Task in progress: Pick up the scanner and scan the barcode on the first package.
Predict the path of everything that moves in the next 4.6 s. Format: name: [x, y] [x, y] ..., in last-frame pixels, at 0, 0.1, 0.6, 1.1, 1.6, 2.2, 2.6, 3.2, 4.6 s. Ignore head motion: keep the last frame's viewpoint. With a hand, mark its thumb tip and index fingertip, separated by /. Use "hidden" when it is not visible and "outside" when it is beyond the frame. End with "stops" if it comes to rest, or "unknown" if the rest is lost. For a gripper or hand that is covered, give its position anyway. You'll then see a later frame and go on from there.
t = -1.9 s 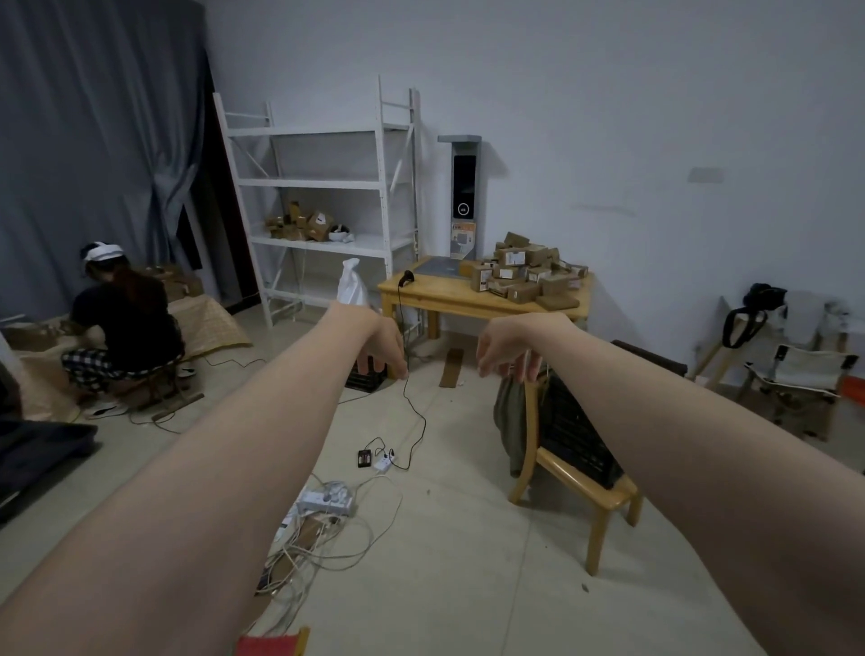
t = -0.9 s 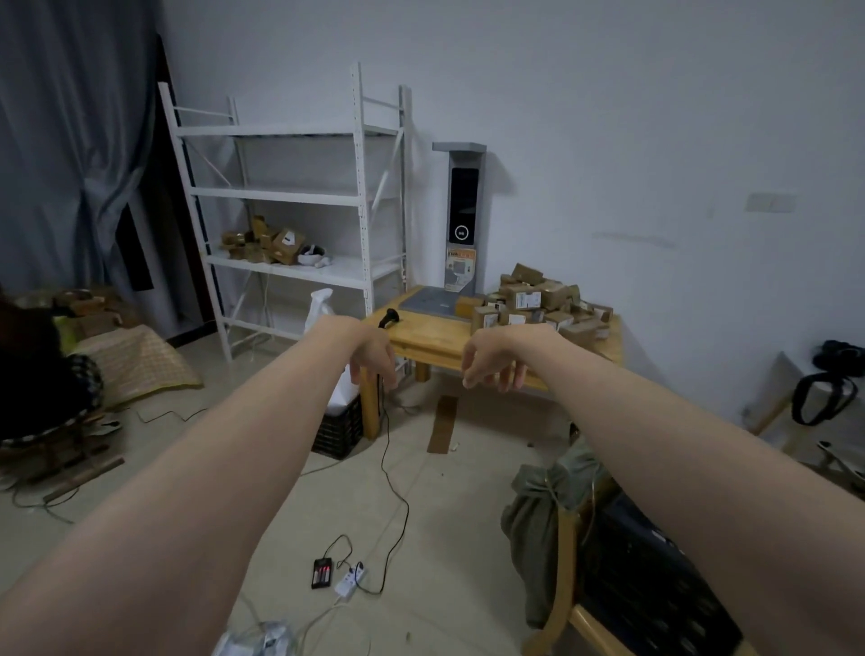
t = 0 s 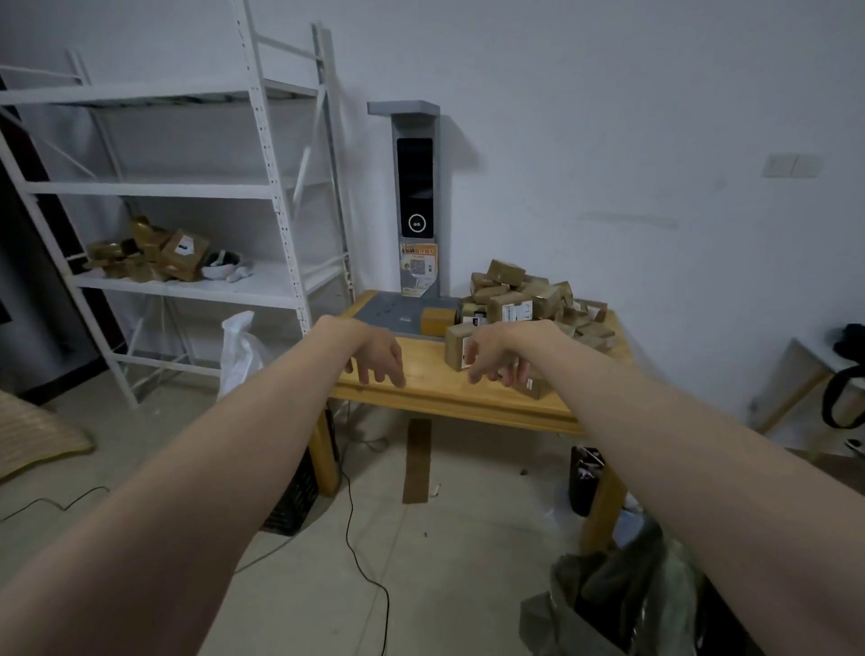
small cardboard box with label marked 4-3-11: [511, 308] [511, 308] [511, 308] [511, 308] [511, 308] [509, 300] [512, 296] [486, 266] [381, 298]
left hand: [405, 386]/[399, 377] [409, 361]/[402, 355] [423, 307]/[417, 307] [446, 261]/[445, 259] [476, 278]/[477, 279] [509, 290]/[505, 288] [511, 295]/[509, 292] [482, 273]/[476, 273] [381, 330]/[380, 329]
right hand: [470, 380]/[469, 362] [470, 353]/[469, 343] [468, 304]/[468, 301] [490, 265]/[494, 267] [507, 283]/[511, 287] [523, 309]/[526, 318] [520, 308]/[519, 317] [490, 275]/[497, 283] [391, 331]/[402, 337]

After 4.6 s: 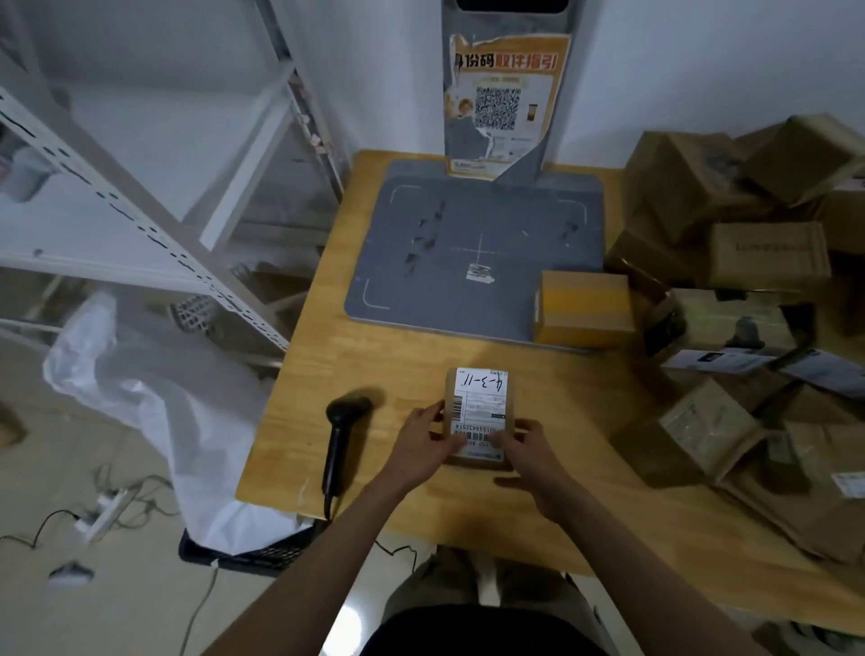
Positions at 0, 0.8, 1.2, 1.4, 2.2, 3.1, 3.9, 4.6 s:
black handheld barcode scanner: [341, 430] [343, 421] [347, 426] [347, 435] [441, 410] [529, 382] [440, 399] [483, 350]
small cardboard box with label marked 4-3-11: [478, 415] [430, 405] [430, 405] [430, 405] [430, 405] [454, 393] [383, 377] [407, 370]
left hand: [465, 433]/[452, 401] [344, 454]/[328, 436] [342, 474]/[335, 456] [346, 487]/[338, 468] [425, 462]/[424, 451] [451, 445]/[418, 375] [367, 417]/[359, 338] [392, 419]/[381, 334]
right hand: [491, 433]/[511, 419] [488, 470]/[486, 482] [466, 500]/[464, 508] [436, 496]/[434, 502] [418, 429]/[416, 432] [516, 416]/[516, 404] [451, 422]/[431, 383] [491, 390]/[487, 367]

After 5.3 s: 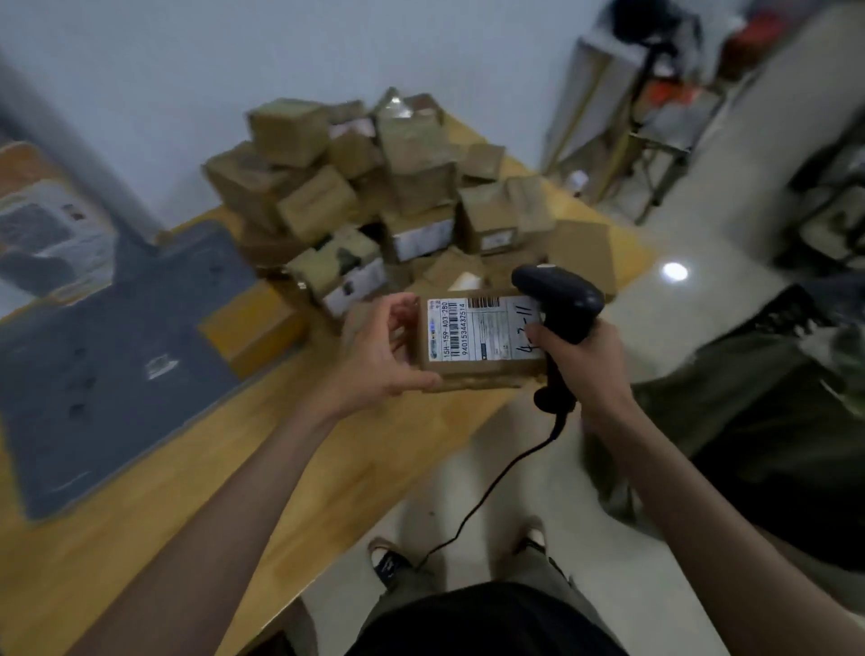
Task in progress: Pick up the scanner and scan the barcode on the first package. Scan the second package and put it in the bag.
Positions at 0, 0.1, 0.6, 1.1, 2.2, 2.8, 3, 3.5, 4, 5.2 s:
black handheld barcode scanner: [562, 311] [632, 322] [860, 417] outside [472, 351] [351, 316] [344, 313] [336, 292] [373, 287] [173, 346]
small cardboard box with label marked 4-3-11: [480, 338] [552, 338] [785, 394] outside hidden hidden hidden hidden hidden hidden
small cardboard box with narrow white and red label: [453, 275] [453, 275] [453, 275] [453, 275] [453, 275] [452, 282] [443, 296] [443, 290] [453, 302] [277, 331]
left hand: [445, 387]/[419, 303] [510, 379]/[489, 298] [721, 408]/[720, 342] [798, 468]/[811, 418] [490, 380]/[485, 365] [373, 326]/[370, 325] [363, 328]/[358, 331] [357, 309]/[350, 305] [391, 302]/[386, 302] [247, 368]/[187, 353]
right hand: [528, 327]/[537, 320] [596, 335]/[603, 329] [817, 415]/[836, 419] outside [457, 360]/[462, 345] [419, 301]/[425, 282] [446, 300]/[423, 259] [431, 314]/[436, 251] [475, 307]/[449, 265] [306, 298]/[301, 275]

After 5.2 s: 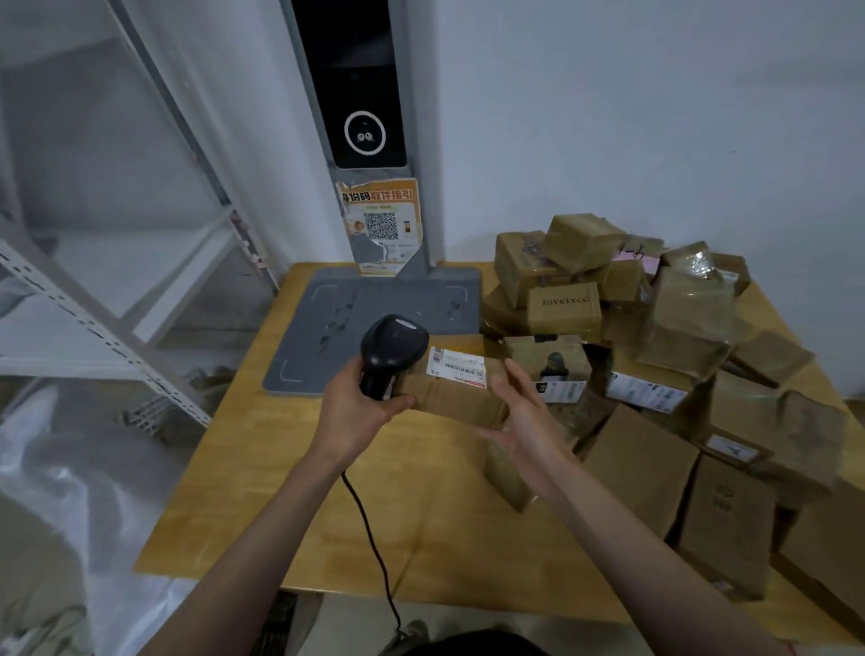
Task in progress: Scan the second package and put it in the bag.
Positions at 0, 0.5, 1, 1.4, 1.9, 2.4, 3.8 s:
black handheld barcode scanner: [389, 353] [394, 303] [426, 314] [423, 321] [417, 322] [429, 335] outside
small cardboard box with narrow white and red label: [456, 380] [476, 331] [495, 309] [491, 310] [493, 310] [506, 330] outside
left hand: [418, 400]/[393, 363] [408, 330]/[395, 327] [425, 338]/[423, 318] [421, 344]/[424, 315] [412, 349]/[419, 322] [428, 361]/[430, 343] outside
right hand: [492, 378]/[501, 357] [489, 345]/[528, 314] [491, 337]/[539, 321] [492, 339]/[538, 320] [495, 338]/[541, 320] [506, 359]/[557, 341] outside

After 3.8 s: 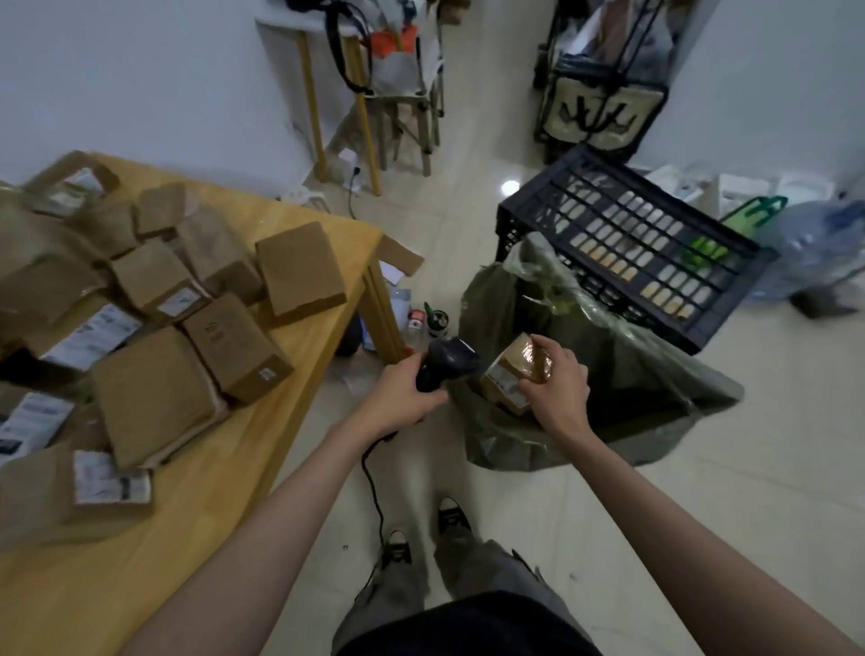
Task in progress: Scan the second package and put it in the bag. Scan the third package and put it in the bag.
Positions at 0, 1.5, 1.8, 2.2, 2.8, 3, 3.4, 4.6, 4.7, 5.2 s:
black handheld barcode scanner: [445, 364] [84, 503] outside outside outside outside outside outside outside outside
small taped cardboard box with label marked 4-2-1: [78, 492] [78, 492] [78, 492] [71, 498] [70, 547] [59, 586] [61, 592] [89, 588] [95, 583] [96, 581]
left hand: [446, 391]/[449, 365] [109, 535]/[91, 494] outside outside outside outside outside outside outside outside
right hand: [521, 385]/[535, 338] [217, 445]/[211, 416] [127, 494]/[111, 458] [80, 526]/[25, 484] [9, 578]/outside outside/[12, 537] [56, 623]/[18, 556] [96, 597]/[26, 544] [100, 593]/[25, 541] [100, 587]/[21, 540]

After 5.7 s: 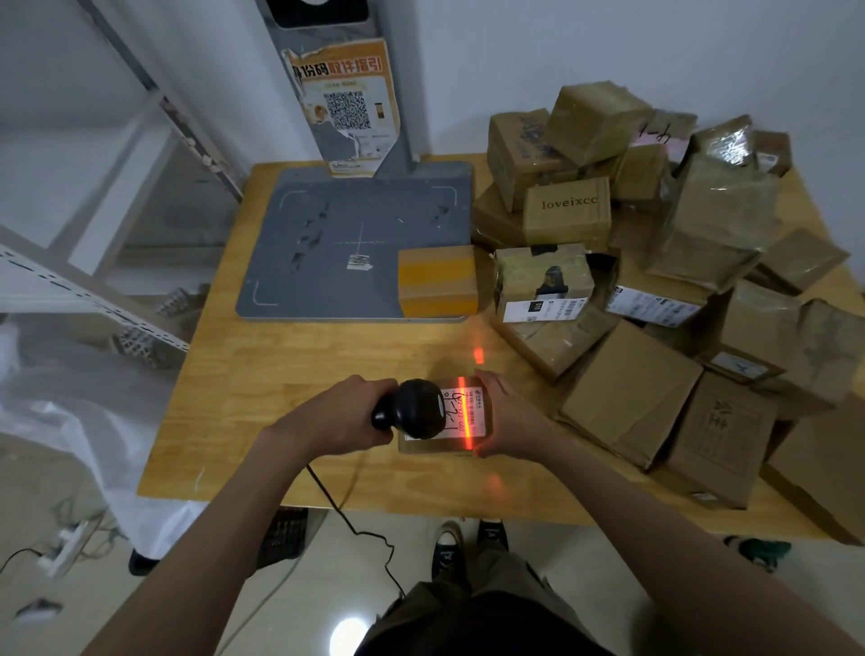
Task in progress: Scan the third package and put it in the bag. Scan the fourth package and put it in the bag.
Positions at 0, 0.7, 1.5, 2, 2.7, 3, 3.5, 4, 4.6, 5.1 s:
black handheld barcode scanner: [411, 408] [419, 401] [489, 366] [670, 549] outside outside outside [696, 528] [483, 393] [469, 311]
small taped cardboard box with label marked 4-2-1: [450, 417] [456, 414] [488, 416] [624, 612] outside outside hidden hidden hidden hidden
left hand: [383, 432]/[397, 410] [391, 422]/[406, 400] [463, 391]/[485, 380] [628, 571]/[658, 564] outside outside outside [670, 563]/[671, 552] [470, 426]/[487, 404] [462, 343]/[470, 324]
right hand: [475, 455]/[480, 368] [479, 450]/[479, 363] [506, 450]/[520, 363] [617, 627]/[694, 533] outside outside outside [775, 611]/[787, 580] [584, 421]/[592, 387] [565, 320]/[575, 283]

